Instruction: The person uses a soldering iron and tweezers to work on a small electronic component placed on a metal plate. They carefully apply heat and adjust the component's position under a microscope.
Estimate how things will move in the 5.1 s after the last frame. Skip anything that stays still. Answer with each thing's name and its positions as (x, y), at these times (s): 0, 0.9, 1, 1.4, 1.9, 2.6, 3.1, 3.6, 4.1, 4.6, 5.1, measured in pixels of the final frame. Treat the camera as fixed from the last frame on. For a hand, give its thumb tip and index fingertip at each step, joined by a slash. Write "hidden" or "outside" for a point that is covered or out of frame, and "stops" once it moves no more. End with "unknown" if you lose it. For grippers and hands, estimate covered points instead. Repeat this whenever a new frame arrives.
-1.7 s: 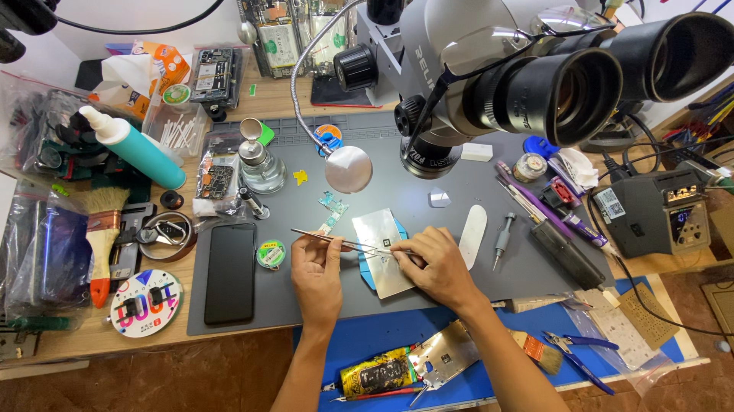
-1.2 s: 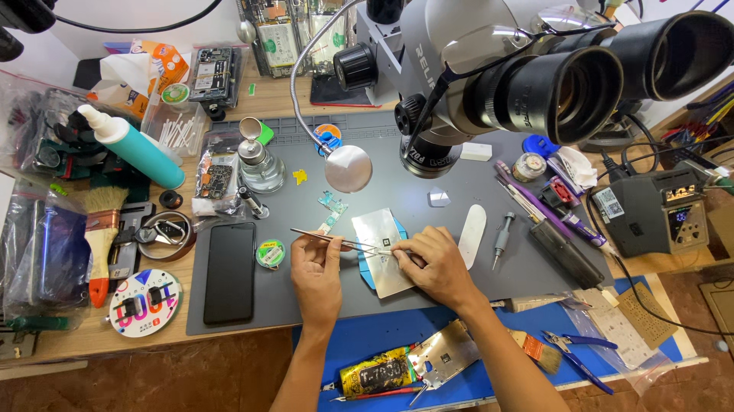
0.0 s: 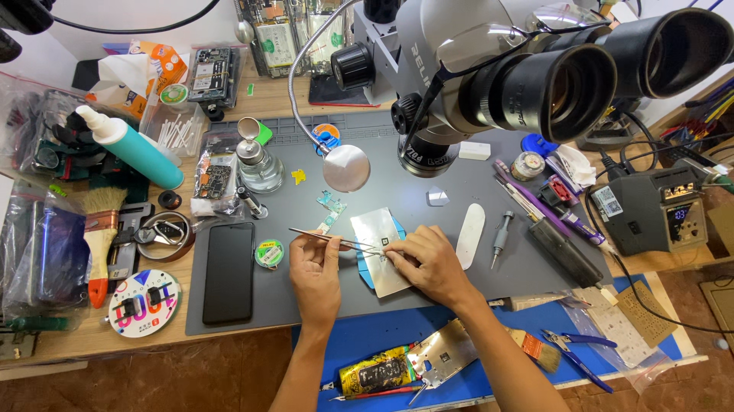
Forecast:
metal tweezers: (331, 239) (326, 243) (321, 243) (206, 238) (163, 257) (196, 255) (292, 243) (327, 238) (326, 238) (331, 237) (332, 237)
thin white cotton swab: (389, 253) (388, 250) (387, 248) (280, 210) (256, 148) (342, 197) (407, 235) (398, 252) stops
left hand: (337, 242)/(322, 232) (325, 242)/(311, 234) (319, 243)/(304, 236) (201, 241)/(176, 237) (169, 261)/(150, 254) (198, 256)/(177, 251) (290, 243)/(277, 233) (327, 239)/(315, 232) (327, 239)/(314, 231) (333, 238)/(320, 231) (335, 238)/(322, 228)
right hand: (389, 250)/(387, 250) (392, 249)/(390, 248) (395, 248)/(392, 245) (285, 218)/(281, 208) (257, 154)/(262, 152) (263, 169)/(271, 177) (415, 240)/(411, 229) (404, 254)/(401, 251) (401, 252)/(398, 248) stops

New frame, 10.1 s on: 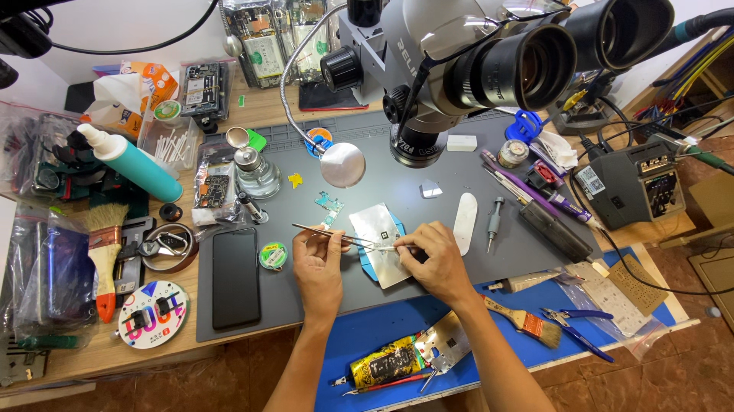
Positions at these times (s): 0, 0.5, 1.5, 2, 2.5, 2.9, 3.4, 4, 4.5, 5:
thin white cotton swab: (396, 247) (394, 246) (410, 233) (412, 231) (413, 230) (413, 231) (403, 236) stops
left hand: (337, 236)/(324, 229) (337, 237)/(323, 229) (338, 225)/(322, 220) (349, 229)/(329, 225) stops
right hand: (400, 248)/(396, 245) (397, 247)/(393, 245) (413, 237)/(408, 233) (419, 234)/(416, 230) (421, 234)/(416, 230) (420, 234)/(415, 230) (409, 237)/(406, 233) (406, 239)/(401, 238) stops

